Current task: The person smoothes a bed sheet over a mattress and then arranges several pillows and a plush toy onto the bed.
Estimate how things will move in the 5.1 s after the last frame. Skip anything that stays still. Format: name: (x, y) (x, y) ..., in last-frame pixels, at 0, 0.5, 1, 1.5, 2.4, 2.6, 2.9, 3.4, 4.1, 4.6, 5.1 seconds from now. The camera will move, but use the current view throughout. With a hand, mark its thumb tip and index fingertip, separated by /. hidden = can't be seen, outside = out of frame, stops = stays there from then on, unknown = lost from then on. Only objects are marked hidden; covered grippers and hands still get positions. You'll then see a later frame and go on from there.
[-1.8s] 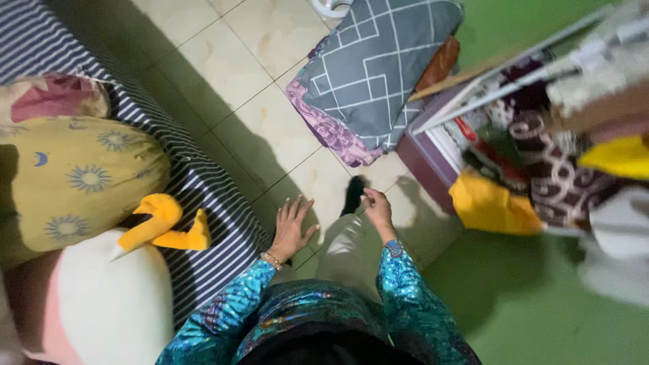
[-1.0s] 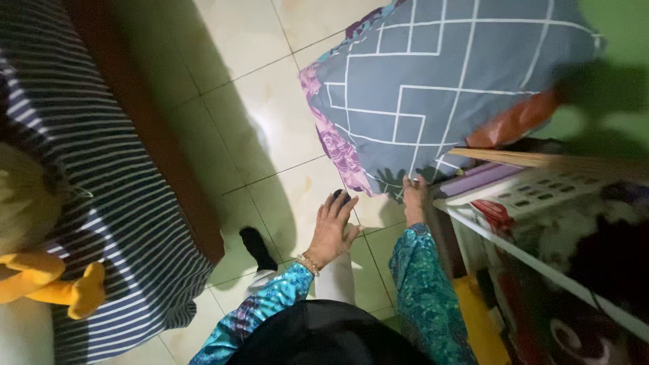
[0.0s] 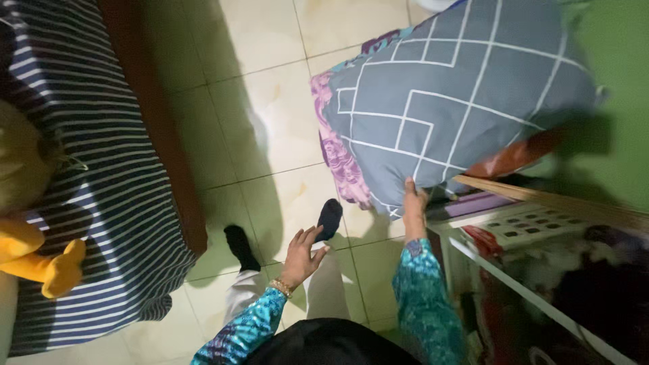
gray pillow with white geometric lines: (458, 101) (406, 173) (206, 333) outside outside outside outside outside outside outside outside
left hand: (327, 249)/(319, 226) (301, 287)/(251, 243) outside outside outside outside outside outside outside outside outside
right hand: (410, 179)/(412, 187) (474, 229)/(461, 230) outside unknown

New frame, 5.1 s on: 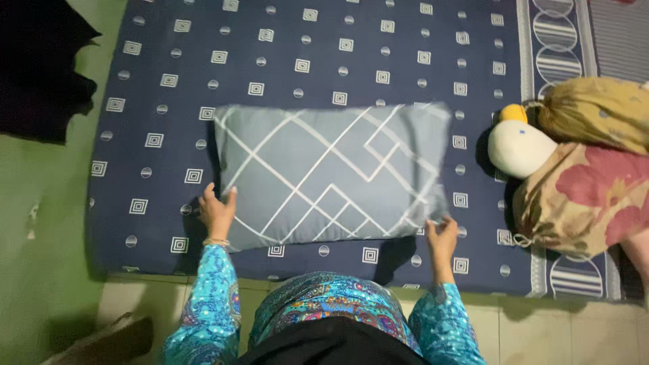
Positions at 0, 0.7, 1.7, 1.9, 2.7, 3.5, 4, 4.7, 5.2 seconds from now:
gray pillow with white geometric lines: (330, 174) (325, 172) (340, 167) (339, 165) (325, 177) (296, 126) outside outside outside
left hand: (236, 188)/(215, 182) (299, 199)/(286, 177) (306, 193)/(282, 174) (316, 197)/(301, 174) (233, 223)/(232, 239) (166, 115)/(179, 112) outside (305, 181)/(299, 166) (328, 220)/(324, 196)
right hand: (429, 217)/(443, 214) (382, 194)/(393, 180) (457, 194)/(460, 198) (432, 177)/(440, 172) (405, 211)/(408, 214) (429, 131)/(428, 128) outside (319, 154)/(319, 153) (347, 205)/(349, 203)

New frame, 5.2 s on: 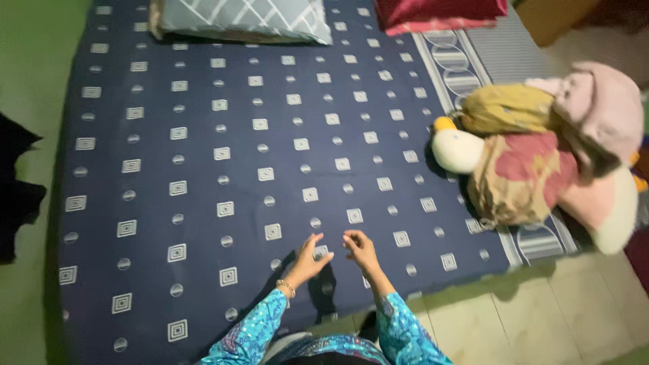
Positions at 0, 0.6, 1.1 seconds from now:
left hand: (331, 257)/(321, 236) (462, 312)/(451, 282) (540, 303)/(533, 276)
right hand: (346, 238)/(345, 236) (485, 284)/(483, 278) (563, 288)/(560, 284)

